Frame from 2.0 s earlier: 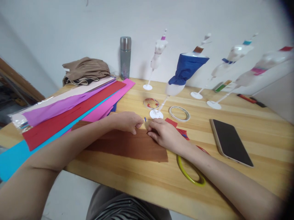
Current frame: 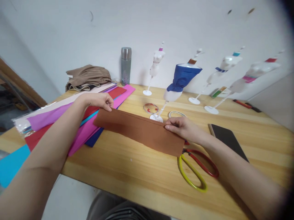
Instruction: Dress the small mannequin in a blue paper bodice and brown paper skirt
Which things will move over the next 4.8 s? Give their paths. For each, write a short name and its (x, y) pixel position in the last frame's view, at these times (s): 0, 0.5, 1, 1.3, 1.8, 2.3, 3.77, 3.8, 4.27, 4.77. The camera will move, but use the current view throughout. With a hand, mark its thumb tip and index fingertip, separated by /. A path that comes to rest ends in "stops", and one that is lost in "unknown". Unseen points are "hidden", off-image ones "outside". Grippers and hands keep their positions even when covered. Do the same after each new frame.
brown paper strip: (139, 130) (144, 119) (145, 119) (139, 121) (137, 119) (139, 120) (147, 102) (147, 102) (142, 106) (135, 114)
left hand: (111, 112)/(108, 110) (114, 82)/(113, 87) (135, 105)/(146, 118) (128, 104)/(133, 105) (131, 112)/(134, 107) (130, 109)/(135, 109) (118, 98)/(123, 94) (118, 97)/(123, 94) (119, 97)/(124, 93) (130, 107)/(132, 105)
right hand: (163, 127)/(169, 131) (159, 125)/(162, 129) (161, 122)/(163, 128) (157, 129)/(161, 134) (160, 125)/(163, 130) (159, 125)/(164, 131) (189, 102)/(190, 104) (190, 101)/(191, 103) (180, 107)/(181, 111) (165, 118)/(168, 121)

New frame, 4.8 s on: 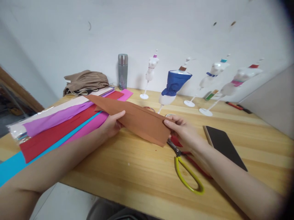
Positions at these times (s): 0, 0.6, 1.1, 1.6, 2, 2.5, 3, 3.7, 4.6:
brown paper strip: (132, 118) (133, 121) (135, 124) (134, 123) (135, 125) (136, 125) (135, 126) (131, 117) (138, 120)
left hand: (127, 111)/(129, 109) (128, 112)/(134, 112) (133, 119)/(135, 122) (130, 118)/(129, 117) (132, 118)/(131, 119) (133, 119)/(131, 120) (134, 119)/(132, 120) (127, 113)/(125, 114) (131, 113)/(135, 122)

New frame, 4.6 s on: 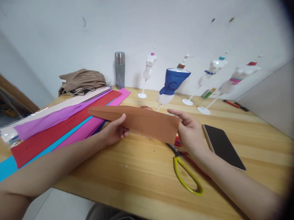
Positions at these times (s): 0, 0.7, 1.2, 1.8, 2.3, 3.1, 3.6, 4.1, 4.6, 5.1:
brown paper strip: (135, 120) (144, 122) (144, 122) (144, 124) (145, 120) (139, 120) (141, 116) (152, 113) (157, 110) (155, 105)
left hand: (128, 114)/(132, 122) (149, 119)/(152, 107) (150, 115)/(147, 118) (153, 117)/(147, 119) (146, 110)/(136, 112) (136, 109)/(128, 109) (128, 108)/(129, 111) (147, 101)/(134, 102) (143, 107)/(138, 103) (140, 101)/(138, 100)
right hand: (168, 116)/(168, 111) (179, 118)/(171, 109) (179, 109)/(175, 113) (177, 108)/(179, 116) (176, 110)/(181, 113) (174, 111)/(173, 116) (168, 115)/(169, 118) (182, 105)/(183, 111) (186, 102)/(188, 104) (185, 102)/(187, 103)

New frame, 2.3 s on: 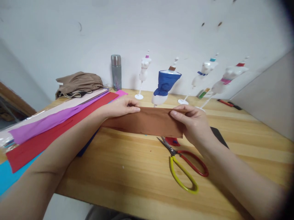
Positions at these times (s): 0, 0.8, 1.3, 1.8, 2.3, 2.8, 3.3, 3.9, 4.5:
brown paper strip: (141, 121) (134, 121) (137, 117) (147, 114) (152, 111) (150, 106) (147, 111) (130, 111) (125, 113)
scissors with yellow and red handles: (181, 162) (181, 162) (181, 162) (181, 162) (181, 162) (181, 162) (181, 162) (181, 162) (184, 152)
left hand: (141, 111)/(132, 113) (131, 110)/(123, 110) (123, 109)/(125, 112) (141, 102)/(129, 104) (138, 108)/(133, 104) (136, 102)/(133, 101) (139, 101)/(132, 103) (128, 103)/(125, 102) (118, 102)/(112, 102)
right hand: (169, 111)/(175, 113) (167, 111)/(168, 116) (163, 116)/(164, 118) (175, 106)/(176, 111) (179, 102)/(181, 105) (178, 102)/(180, 103) (175, 104)/(178, 107) (177, 145)/(183, 148) (178, 147)/(178, 143)

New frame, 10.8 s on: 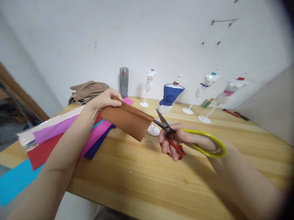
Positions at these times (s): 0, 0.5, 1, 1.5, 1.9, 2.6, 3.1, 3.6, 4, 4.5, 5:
scissors with yellow and red handles: (178, 135) (178, 136) (176, 135) (176, 136) (175, 135) (174, 138) stops
left hand: (122, 107)/(120, 105) (124, 108)/(121, 105) (126, 111)/(121, 106) (125, 114)/(121, 108) stops
right hand: (177, 132)/(161, 142) (178, 132)/(162, 142) (179, 132)/(161, 145) (177, 132)/(163, 147) (178, 133)/(163, 146) (178, 136)/(161, 148) (175, 136)/(162, 147) (176, 138)/(162, 146) (176, 138)/(164, 147) (174, 139)/(166, 149) (173, 139)/(166, 148)

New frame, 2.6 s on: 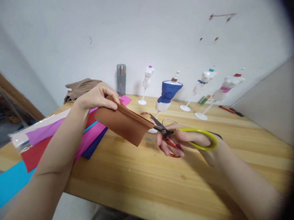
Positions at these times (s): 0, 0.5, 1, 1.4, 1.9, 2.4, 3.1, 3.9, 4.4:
brown paper strip: (124, 123) (124, 124) (123, 123) (123, 124) (122, 124) (122, 124) (127, 125) (129, 127) (130, 125)
left hand: (120, 110)/(117, 105) (120, 111)/(118, 107) (120, 111)/(118, 107) (120, 111)/(118, 107) (120, 112)/(117, 108) (120, 112)/(118, 107) (123, 112)/(120, 109) (125, 114)/(123, 110) (126, 113)/(123, 109)
right hand: (177, 133)/(159, 146) (174, 134)/(160, 145) (175, 136)/(161, 144) (174, 136)/(162, 145) (172, 137)/(164, 146) (171, 137)/(164, 146) (173, 139)/(163, 145) (172, 137)/(164, 145) (171, 135)/(164, 143)

